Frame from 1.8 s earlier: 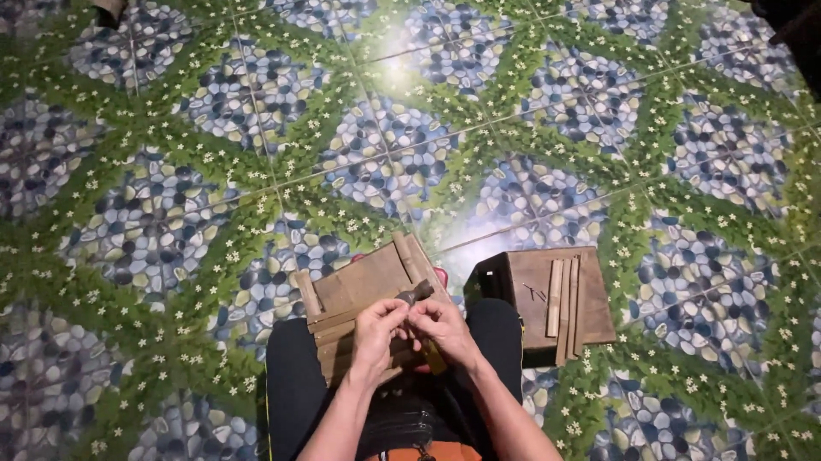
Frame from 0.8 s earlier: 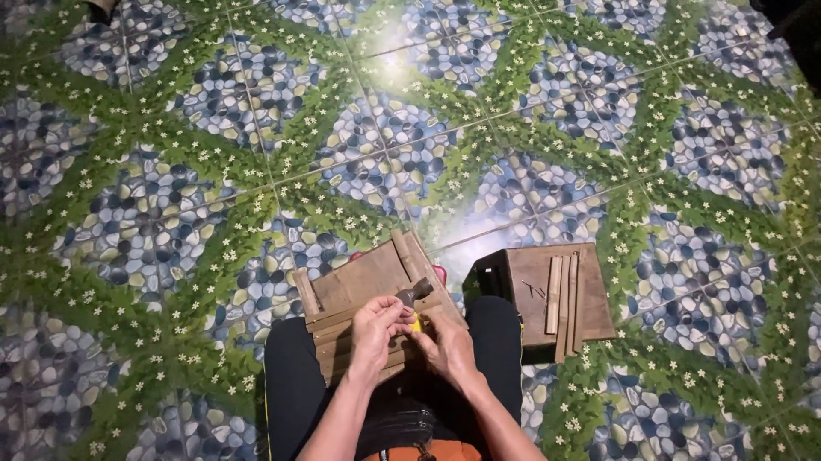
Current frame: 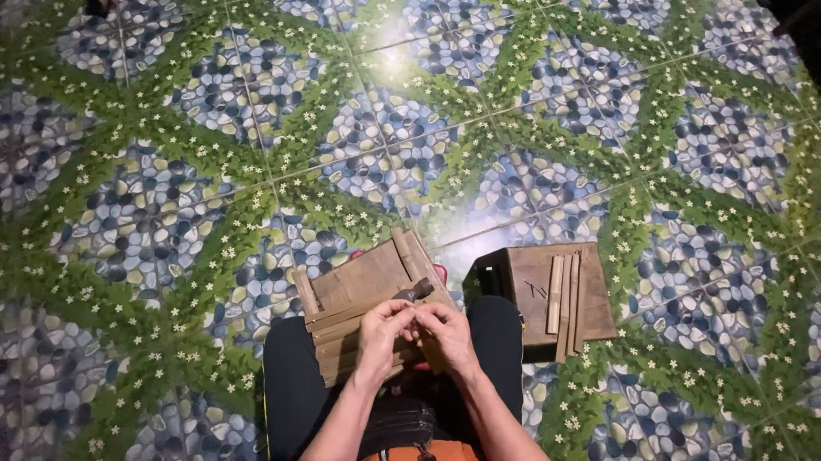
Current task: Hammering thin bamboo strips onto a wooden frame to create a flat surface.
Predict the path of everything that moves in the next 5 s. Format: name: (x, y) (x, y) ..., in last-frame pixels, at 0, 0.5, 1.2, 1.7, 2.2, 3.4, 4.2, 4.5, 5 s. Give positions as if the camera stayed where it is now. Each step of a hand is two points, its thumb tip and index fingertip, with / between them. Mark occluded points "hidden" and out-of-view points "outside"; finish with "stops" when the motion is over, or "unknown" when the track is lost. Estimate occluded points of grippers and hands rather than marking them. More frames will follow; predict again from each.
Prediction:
small metal nail: (414, 310) (419, 315) (422, 323) (418, 327) (420, 328) (415, 325) (416, 310) (422, 300) (413, 310)
left hand: (414, 312)/(415, 309) (414, 318)/(413, 321) (422, 331)/(419, 327) (416, 329)/(419, 334) (420, 331)/(419, 332) (411, 329)/(418, 328) (436, 403)/(439, 385) (395, 307)/(392, 295) (407, 318)/(413, 319)
right hand: (415, 311)/(415, 323) (423, 315)/(420, 319) (427, 323)/(422, 326) (418, 331)/(412, 335) (422, 331)/(419, 329) (416, 328)/(416, 326) (417, 310)/(420, 321) (423, 302)/(424, 308) (415, 304)/(410, 305)

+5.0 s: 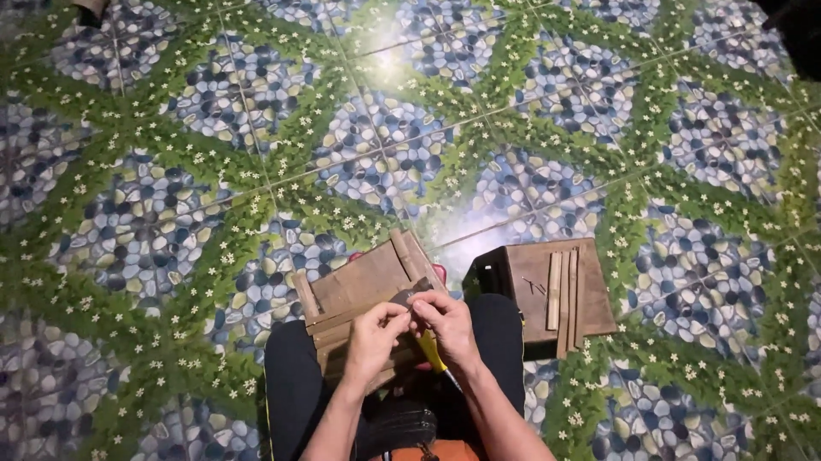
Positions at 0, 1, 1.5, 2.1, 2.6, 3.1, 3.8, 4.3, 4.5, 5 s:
right hand: (412, 303)/(408, 304) (407, 315)/(407, 315) (410, 314)/(410, 314) (413, 314)/(410, 316) (413, 321)/(409, 322) (416, 320)/(419, 321) (416, 320)/(417, 325) (415, 324)/(418, 328) (418, 320)/(421, 325) (418, 324)/(415, 328)

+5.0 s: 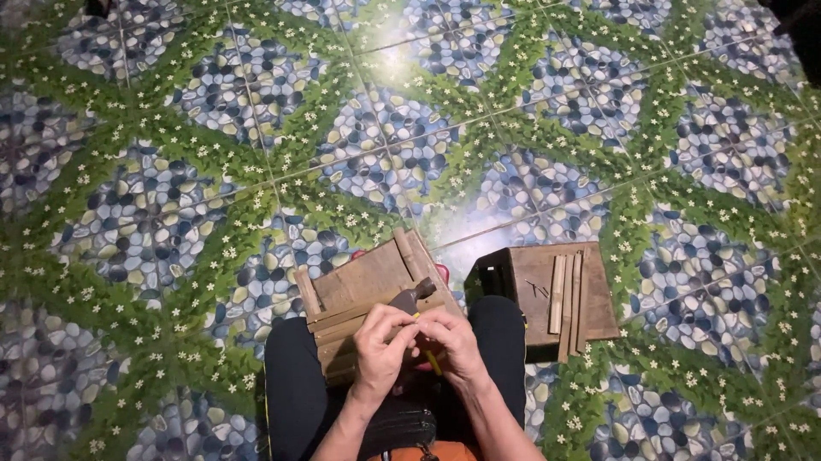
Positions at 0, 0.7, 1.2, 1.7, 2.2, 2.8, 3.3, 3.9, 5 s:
claw hammer with yellow and black handle: (434, 360) (422, 339) (481, 358) (498, 357) (496, 357) (496, 355) (496, 355) (495, 354) (519, 275)
small metal nail: (417, 323) (386, 306) (384, 307) (417, 281) (417, 279) (418, 279) (419, 280) (421, 282) hidden
left hand: (415, 324)/(416, 326) (385, 313)/(384, 302) (382, 312)/(382, 304) (415, 287)/(419, 280) (415, 278)/(417, 279) (418, 280)/(418, 281) (419, 281)/(419, 281) (421, 281)/(418, 283) (413, 300)/(409, 302)
right hand: (419, 323)/(416, 328) (417, 333)/(414, 306) (469, 321)/(465, 319) (484, 318)/(481, 319) (478, 326)/(476, 323) (475, 326)/(476, 321) (473, 326)/(474, 321) (472, 328)/(474, 322) (439, 258)/(449, 263)

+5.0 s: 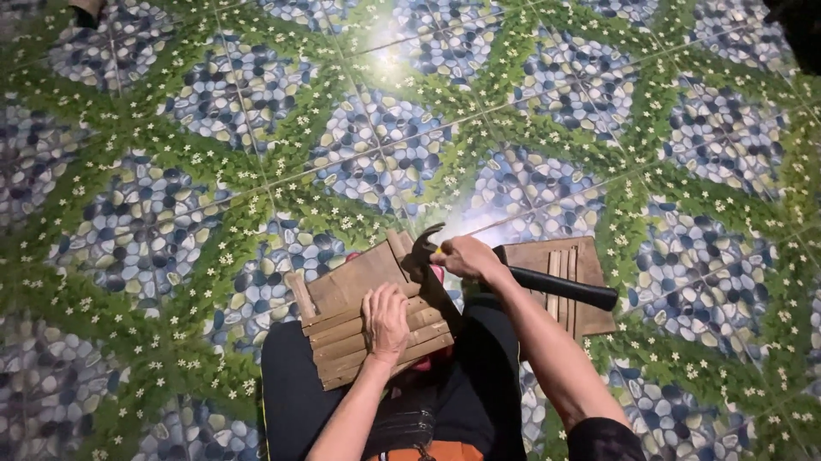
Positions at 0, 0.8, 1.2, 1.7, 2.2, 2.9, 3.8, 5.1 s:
claw hammer with yellow and black handle: (508, 273) (513, 272) (512, 271) (513, 276) (515, 275) (515, 279) (513, 295) (350, 281)
right hand: (431, 258)/(441, 263) (435, 260)/(449, 265) (431, 257)/(449, 264) (434, 264)/(454, 272) (435, 254)/(450, 262) (435, 259)/(454, 267) (445, 258)/(459, 271) (280, 317)/(294, 321)

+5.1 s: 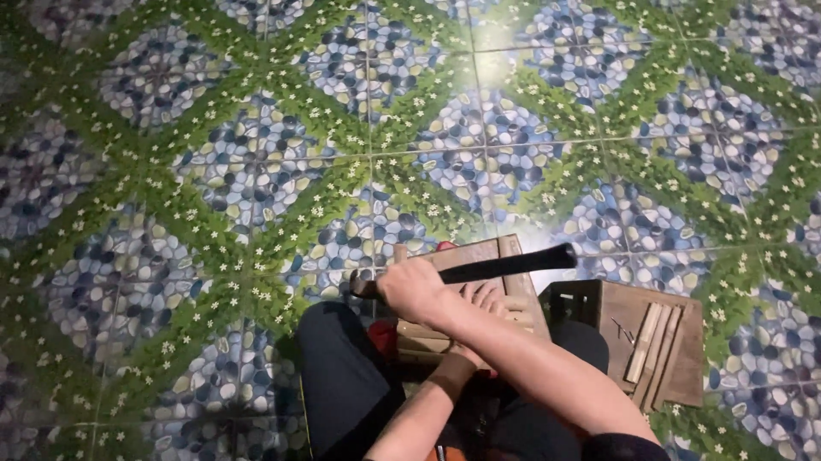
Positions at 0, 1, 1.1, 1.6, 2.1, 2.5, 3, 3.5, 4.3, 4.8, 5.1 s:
claw hammer with yellow and black handle: (462, 273) (420, 267) (419, 268) (420, 271) (422, 267) (456, 286) (487, 344) (482, 341) (476, 334) (551, 354) (563, 362)
left hand: (503, 322)/(495, 314) (514, 320)/(502, 317) (515, 320)/(504, 317) (515, 318)/(504, 319) (514, 317)/(502, 317) (511, 314)/(500, 315) (444, 327)/(440, 311) (499, 301)/(439, 305) (478, 312)/(473, 319) (391, 300)/(393, 297) (413, 289)/(415, 282)
right hand: (390, 287)/(398, 294) (373, 292)/(376, 301) (369, 291)/(373, 302) (369, 294)/(372, 302) (369, 290)/(373, 297) (391, 291)/(396, 299) (435, 345)/(469, 294) (435, 341)/(460, 291) (445, 312)/(439, 284) (530, 337)/(532, 323) (544, 343)/(547, 328)

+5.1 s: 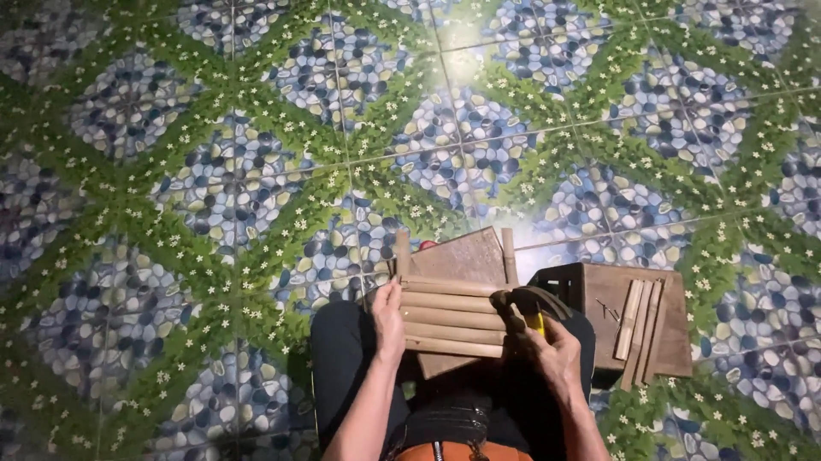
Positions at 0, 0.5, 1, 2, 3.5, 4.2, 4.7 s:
claw hammer with yellow and black handle: (548, 346) (516, 327) (486, 320) (486, 312) (507, 366) (492, 390) (450, 415)
wooden frame with bamboo slats: (455, 311) (467, 310) (471, 307) (468, 307) (474, 303) (464, 333) (471, 344)
left hand: (396, 287)/(398, 280) (469, 298)/(471, 294) (466, 312)/(462, 300) (476, 298)/(473, 290) (417, 223)/(420, 227) (397, 278)/(407, 285) (362, 309)/(372, 311)
right hand: (528, 329)/(530, 314) (482, 303)/(487, 279) (442, 297)/(435, 271) (448, 286)/(456, 282) (482, 357)/(488, 353) (467, 387)/(470, 366) (435, 417)/(438, 355)

